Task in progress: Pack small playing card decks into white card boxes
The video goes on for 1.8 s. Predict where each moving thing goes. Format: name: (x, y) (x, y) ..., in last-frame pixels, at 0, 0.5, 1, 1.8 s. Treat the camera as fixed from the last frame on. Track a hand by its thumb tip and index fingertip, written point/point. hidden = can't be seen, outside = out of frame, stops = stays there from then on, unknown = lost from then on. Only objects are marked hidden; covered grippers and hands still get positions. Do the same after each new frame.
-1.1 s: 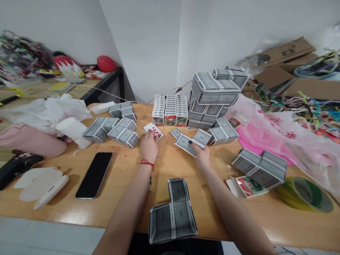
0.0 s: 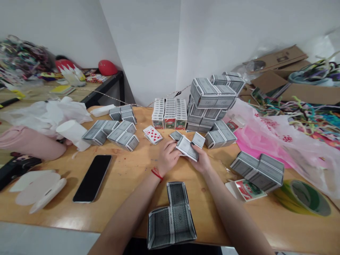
L-shaped panel of gray-backed playing cards: (192, 147) (192, 146) (187, 147) (176, 140)
red hearts playing card: (183, 145) (182, 143) (189, 142) (199, 141)
left hand: (180, 152)/(182, 154) (182, 154)/(183, 153) (177, 148)/(173, 149) (169, 143)/(167, 138)
right hand: (191, 146)/(189, 143) (191, 145)/(190, 144) (194, 144)/(191, 150) (198, 143)/(199, 142)

